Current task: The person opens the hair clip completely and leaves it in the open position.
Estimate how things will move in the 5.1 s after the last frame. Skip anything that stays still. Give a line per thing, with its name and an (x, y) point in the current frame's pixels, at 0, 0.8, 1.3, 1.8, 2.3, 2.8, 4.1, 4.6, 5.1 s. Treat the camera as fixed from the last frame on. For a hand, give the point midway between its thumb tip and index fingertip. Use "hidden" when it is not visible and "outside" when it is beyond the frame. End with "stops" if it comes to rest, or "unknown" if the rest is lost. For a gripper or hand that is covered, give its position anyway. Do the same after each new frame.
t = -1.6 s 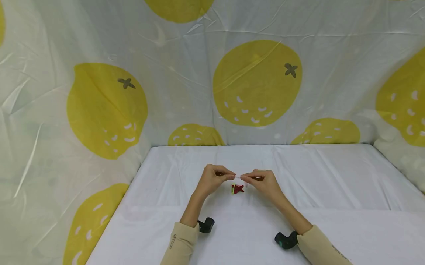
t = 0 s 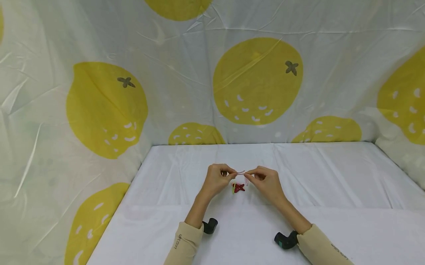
pink snap hair clip: (240, 173) (241, 162) stops
pink snap hair clip: (247, 182) (247, 182) (247, 182) (247, 182) (247, 182) (247, 179) (239, 174) stops
left hand: (232, 175) (232, 163) (233, 161) (232, 162) (225, 178) (228, 183) (232, 177) (232, 177) (233, 173)
right hand: (241, 176) (242, 165) (243, 162) (244, 164) (245, 180) (244, 182) (239, 176) stops

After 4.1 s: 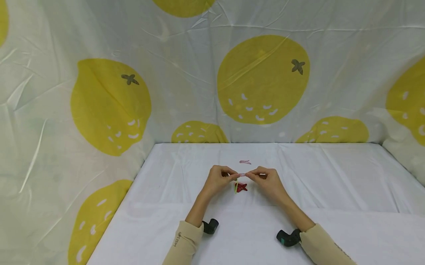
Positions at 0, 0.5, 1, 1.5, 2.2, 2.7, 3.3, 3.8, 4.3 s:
pink snap hair clip: (242, 174) (242, 176) (242, 173) (242, 173) (242, 174) (242, 174) (244, 166) stops
left hand: (235, 177) (235, 177) (236, 173) (235, 174) (233, 176) (233, 175) (235, 166) stops
right hand: (243, 176) (242, 177) (243, 175) (243, 175) (243, 177) (243, 176) (245, 169) stops

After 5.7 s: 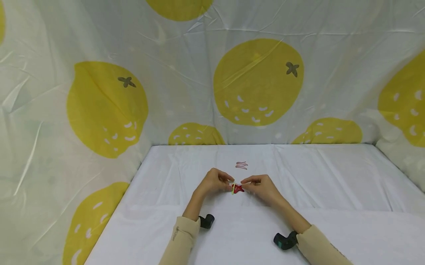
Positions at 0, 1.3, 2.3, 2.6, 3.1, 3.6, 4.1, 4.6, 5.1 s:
yellow-green snap hair clip: (233, 188) (231, 191) (237, 181) (237, 180) (239, 178) (239, 180) (238, 177) stops
left hand: (228, 186) (222, 187) (229, 180) stops

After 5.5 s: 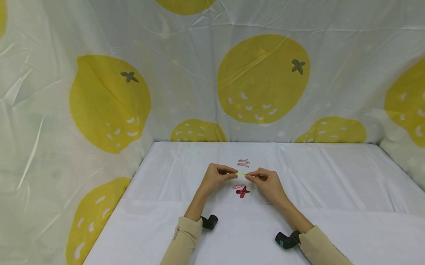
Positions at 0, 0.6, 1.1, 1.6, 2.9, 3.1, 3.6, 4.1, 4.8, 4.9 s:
left hand: (233, 175) (233, 175) (234, 168) (233, 167) (231, 168) (230, 171) (232, 181) (230, 182) stops
right hand: (242, 177) (243, 177) (243, 171) (243, 168) (245, 167) (247, 169) (240, 187) (240, 188) stops

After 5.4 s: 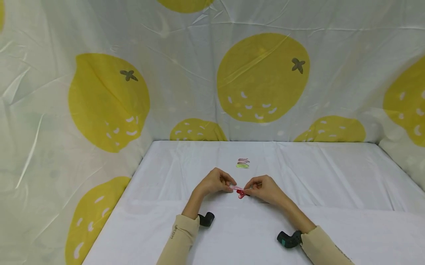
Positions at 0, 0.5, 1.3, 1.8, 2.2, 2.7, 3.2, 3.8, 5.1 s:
pink snap hair clip: (237, 188) (239, 188) (241, 181) (241, 178) (240, 178) (242, 177) stops
left hand: (229, 189) (230, 189) (232, 183) (234, 180) stops
right hand: (240, 192) (239, 190) (240, 184) (242, 180) (242, 178) stops

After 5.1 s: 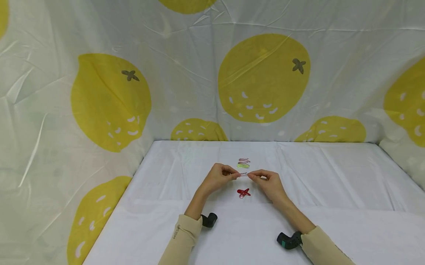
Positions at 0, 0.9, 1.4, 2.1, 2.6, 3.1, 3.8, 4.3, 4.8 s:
left hand: (235, 177) (234, 175) (235, 173) (235, 167) (229, 171) (236, 194) (236, 194) (237, 196) (235, 193)
right hand: (244, 176) (245, 175) (245, 175) (245, 170) (249, 174) (243, 194) (242, 196) (241, 198) (245, 202)

